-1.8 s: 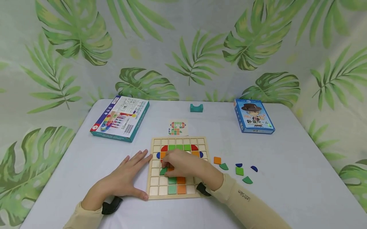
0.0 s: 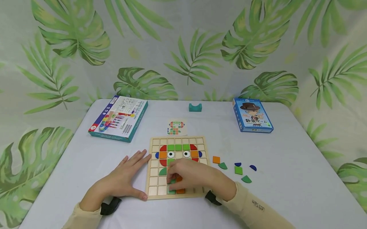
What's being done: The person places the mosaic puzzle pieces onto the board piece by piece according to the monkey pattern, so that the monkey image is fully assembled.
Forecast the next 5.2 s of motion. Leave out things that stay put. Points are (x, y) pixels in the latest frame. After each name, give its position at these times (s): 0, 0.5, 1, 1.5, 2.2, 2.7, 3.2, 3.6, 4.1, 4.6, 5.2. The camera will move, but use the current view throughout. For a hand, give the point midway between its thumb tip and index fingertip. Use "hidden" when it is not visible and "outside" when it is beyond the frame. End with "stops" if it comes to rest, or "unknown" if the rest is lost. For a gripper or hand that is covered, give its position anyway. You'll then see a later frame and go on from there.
light green square tile: (239, 170) (239, 170) (239, 170) (238, 170) (232, 168) (203, 169) (175, 176) (165, 179) stops
right hand: (173, 186) (207, 171) (235, 170) (237, 172) (232, 170) (204, 170) (177, 176) (167, 179) (164, 181) (170, 184) (173, 190)

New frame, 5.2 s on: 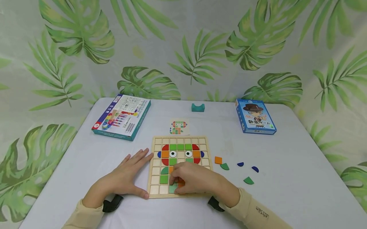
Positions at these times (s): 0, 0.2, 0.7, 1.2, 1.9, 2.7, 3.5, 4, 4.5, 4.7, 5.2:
orange square tile: (218, 160) (218, 160) (218, 160) (218, 160) (218, 159) (208, 159) (176, 178) (164, 188) stops
right hand: (175, 189) (175, 189) (192, 172) (217, 156) (218, 160) (209, 160) (177, 177) (165, 189) stops

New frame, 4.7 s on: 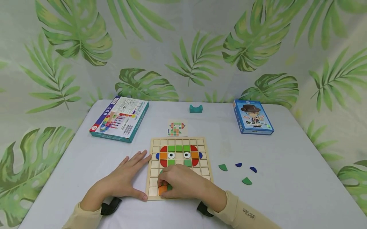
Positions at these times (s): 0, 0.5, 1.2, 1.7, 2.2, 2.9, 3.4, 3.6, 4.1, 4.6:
right hand: (164, 191) (164, 192) (163, 192) (192, 172) (224, 166) (223, 167) (225, 167) (224, 166) (223, 166) (221, 174)

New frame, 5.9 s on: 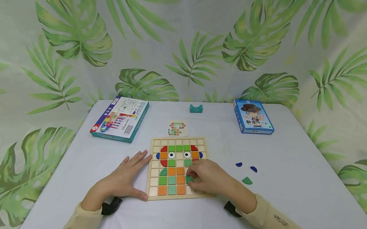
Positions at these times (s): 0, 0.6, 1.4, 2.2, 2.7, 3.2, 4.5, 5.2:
green quarter-circle tile: (247, 181) (247, 181) hidden (246, 180) (245, 180) (242, 178) (235, 175) (191, 176)
right hand: (192, 180) (189, 181) (229, 174) (244, 180) (244, 181) (244, 181) (235, 177) (192, 178)

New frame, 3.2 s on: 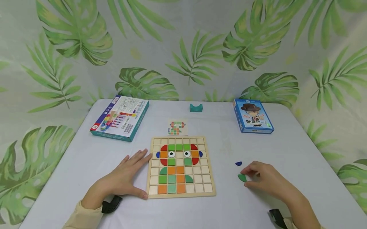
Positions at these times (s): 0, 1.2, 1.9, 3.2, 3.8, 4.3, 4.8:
green quarter-circle tile: (242, 177) (234, 174) (191, 175) (153, 188) stops
right hand: (244, 180) (235, 177) (192, 177) (156, 191) (156, 190) (158, 190) (179, 176)

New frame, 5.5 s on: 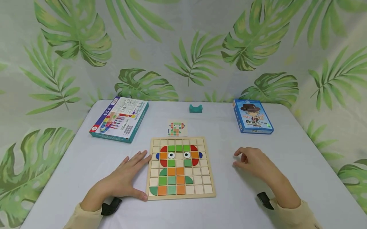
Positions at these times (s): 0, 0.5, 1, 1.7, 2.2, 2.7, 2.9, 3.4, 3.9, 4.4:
dark blue half-circle tile: hidden hidden hidden (237, 162) (217, 159) (180, 166) (170, 170) (154, 179) (153, 180) (152, 182)
right hand: (235, 161) (236, 164) (236, 166) (237, 164) (217, 161) (181, 168) (171, 171) (156, 180) (156, 180) (159, 179)

